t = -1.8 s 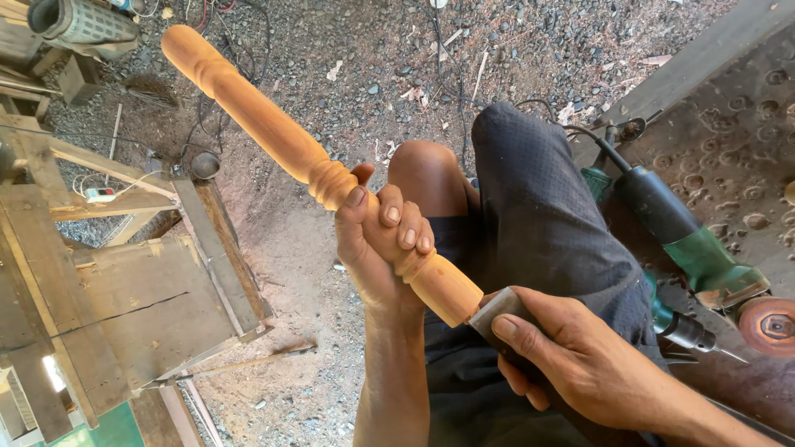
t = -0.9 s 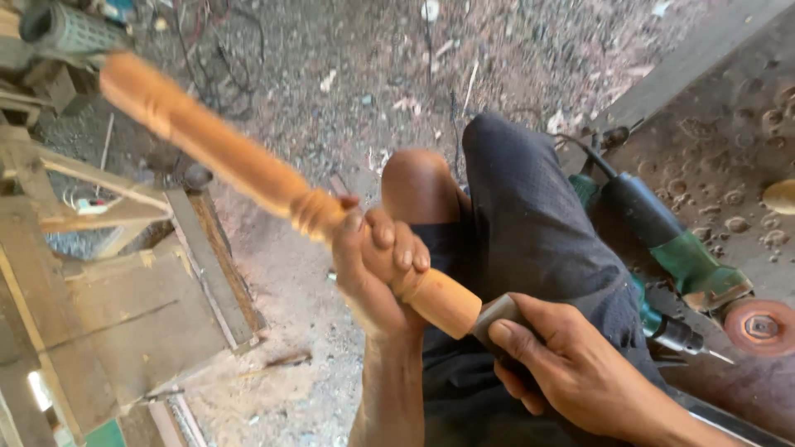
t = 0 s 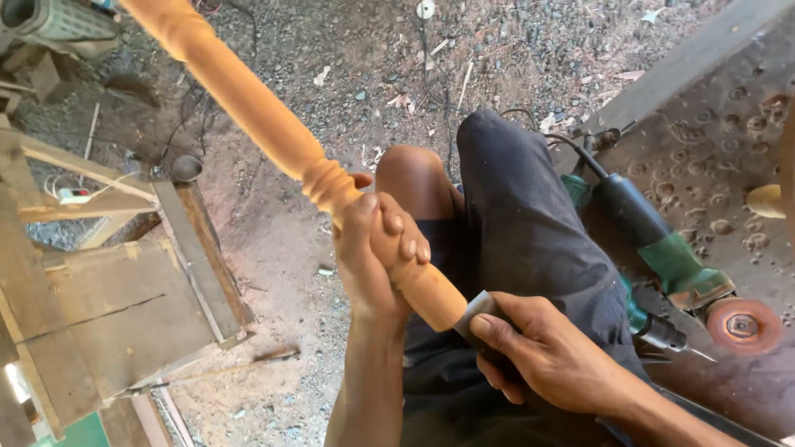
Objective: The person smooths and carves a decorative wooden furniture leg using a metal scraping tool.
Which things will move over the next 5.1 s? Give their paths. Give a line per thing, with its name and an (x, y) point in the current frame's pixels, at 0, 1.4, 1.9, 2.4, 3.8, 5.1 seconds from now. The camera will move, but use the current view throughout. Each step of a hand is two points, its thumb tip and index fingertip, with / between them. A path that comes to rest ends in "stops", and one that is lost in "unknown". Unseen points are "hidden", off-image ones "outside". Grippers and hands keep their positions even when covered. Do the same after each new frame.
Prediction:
turned wooden furniture leg: (318, 174) (433, 244) (445, 239) (392, 292) (421, 276) (439, 275)
wide metal chisel: (522, 363) (639, 296) (655, 317) (587, 331) (589, 340) (587, 351)
left hand: (368, 200)/(364, 174) (496, 298)/(494, 290) (497, 245)/(450, 192) (419, 293)/(399, 258) (459, 358)/(429, 254) (504, 378)/(449, 263)
right hand: (475, 318)/(464, 338) (560, 265)/(568, 213) (645, 283)/(590, 234) (568, 239)/(538, 251) (575, 361)/(553, 285) (578, 376)/(545, 300)

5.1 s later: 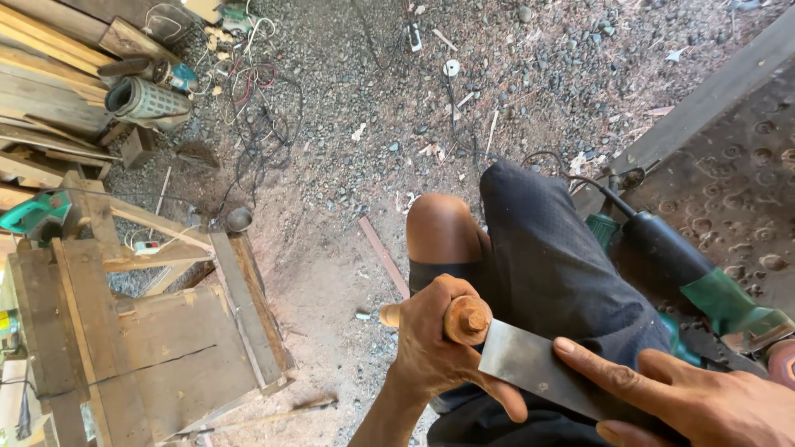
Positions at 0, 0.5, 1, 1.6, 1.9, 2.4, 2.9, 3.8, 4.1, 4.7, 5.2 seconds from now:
turned wooden furniture leg: (461, 319) (471, 320) (463, 314) (461, 313) (463, 321) (466, 329) (466, 341) (456, 320) (460, 326) (451, 324) (440, 320)
wide metal chisel: (621, 404) (615, 407) (572, 407) (649, 404) (594, 426) (597, 435) (586, 431) (588, 413) (593, 421) (621, 362) (589, 405)
left hand: (528, 426)/(471, 307) (532, 416)/(483, 313) (510, 398)/(481, 302) (508, 365)/(472, 298) (502, 417)/(472, 313) (517, 415)/(482, 319) (511, 422)/(484, 346) (514, 429)/(466, 309) (517, 404)/(479, 320) (497, 383)/(463, 318) (473, 412)/(451, 306)
right hand: (613, 431)/(573, 347) (607, 436)/(572, 349) (563, 427)/(551, 350) (652, 383)/(595, 360) (598, 392)/(596, 383) (590, 400)/(565, 391) (578, 409)/(542, 401) (578, 373)/(568, 373) (574, 382)/(557, 387) (605, 306)/(570, 299) (576, 373)/(563, 364)

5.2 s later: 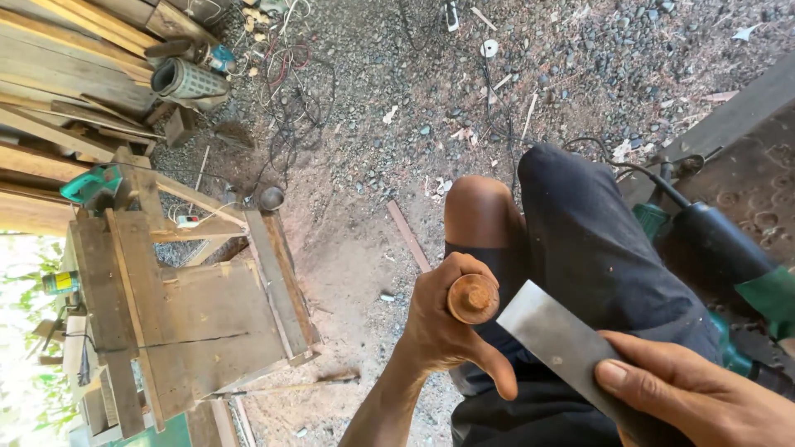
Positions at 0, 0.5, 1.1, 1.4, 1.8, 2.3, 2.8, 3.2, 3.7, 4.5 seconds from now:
turned wooden furniture leg: (472, 299) (480, 308) (494, 304) (454, 296) (466, 301) (479, 301) (455, 313) (452, 293) (472, 300) hidden
wide metal chisel: (621, 397) (614, 403) (587, 348) (642, 376) (606, 402) (605, 403) (610, 343) (607, 379) (603, 397) (651, 309)
left hand: (504, 392)/(484, 286) (532, 389)/(496, 297) (528, 364)/(502, 290) (486, 338)/(473, 266) (506, 410)/(475, 279) (527, 388)/(489, 281) (502, 361)/(468, 289) (474, 364)/(465, 270) (521, 390)/(485, 282) unknown
right hand: (610, 364)/(594, 355) (601, 368)/(595, 363) (586, 280)/(553, 295) (614, 313)/(608, 331) (601, 375)/(594, 359) (592, 369)/(597, 363) (601, 267)/(570, 285) (579, 341)/(576, 350) (579, 364)/(577, 367) (640, 261)/(606, 259)

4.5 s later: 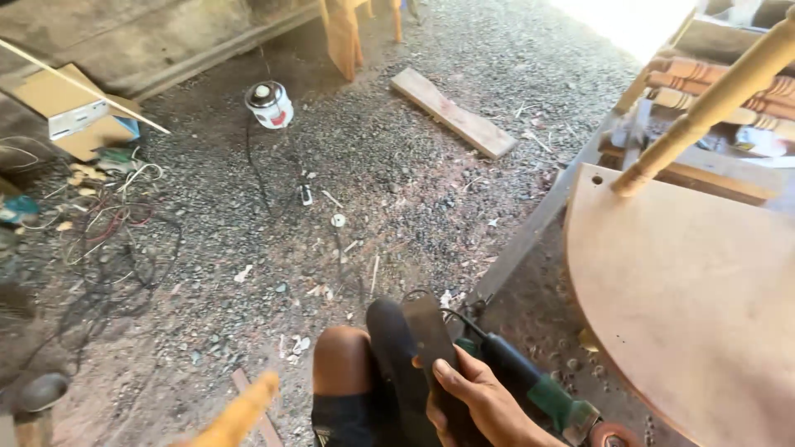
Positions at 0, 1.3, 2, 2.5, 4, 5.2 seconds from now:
turned wooden furniture leg: hidden outside (369, 411) (365, 419) (346, 417) (365, 416)
wide metal chisel: (453, 397) (474, 389) outside outside (474, 431) outside
right hand: (437, 362)/(421, 365) (443, 375)/(430, 357) (494, 412)/(481, 417) outside (454, 391)/(429, 387) outside

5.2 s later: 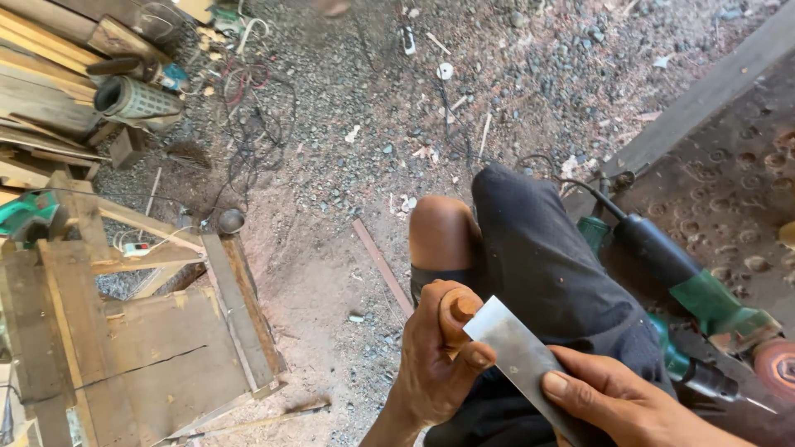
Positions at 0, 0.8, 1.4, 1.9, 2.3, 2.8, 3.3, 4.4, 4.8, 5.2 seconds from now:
turned wooden furniture leg: (456, 315) (473, 316) (431, 358) (407, 342) (407, 340) (408, 344) (413, 343) (417, 342) (420, 345) (423, 348)
wide metal chisel: (565, 410) (630, 333) (664, 368) (719, 331) (697, 293) (694, 262) (714, 272) (708, 268) (707, 262) (726, 258)
left hand: (495, 352)/(472, 301) (509, 325)/(487, 288) (526, 346)/(506, 305) (542, 346)/(498, 299) (526, 342)/(497, 307) (524, 340)/(504, 310) (534, 334)/(501, 306) (529, 332)/(508, 308) (528, 333)/(512, 311) (528, 336)/(505, 312)
right hand: (549, 379)/(524, 369) (641, 295)/(585, 282) (623, 314)/(604, 300) (576, 326)/(580, 302) (561, 317)/(569, 300) (565, 315)/(577, 300) (564, 308)/(583, 302) (563, 305)/(585, 300) (561, 310)/(577, 298) (570, 322)/(592, 312)

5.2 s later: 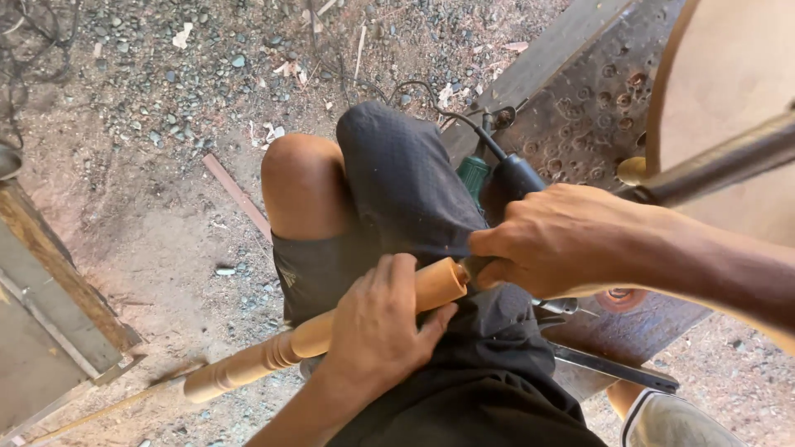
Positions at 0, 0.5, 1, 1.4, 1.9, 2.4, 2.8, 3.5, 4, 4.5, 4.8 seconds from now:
wide metal chisel: (634, 201) (635, 218) (615, 204) (613, 192) (644, 210) (635, 209) (632, 207) (629, 206) (621, 197) (637, 219) (631, 216)
right hand: (483, 280)/(502, 263) (477, 276)/(497, 257) (477, 275)/(492, 254) (486, 271)/(488, 255) (492, 276)/(513, 263) (482, 274)/(503, 259) (488, 273)/(503, 258) (487, 272)/(503, 259) (488, 271)/(497, 261) (490, 271)/(516, 270) (491, 269)/(504, 264)

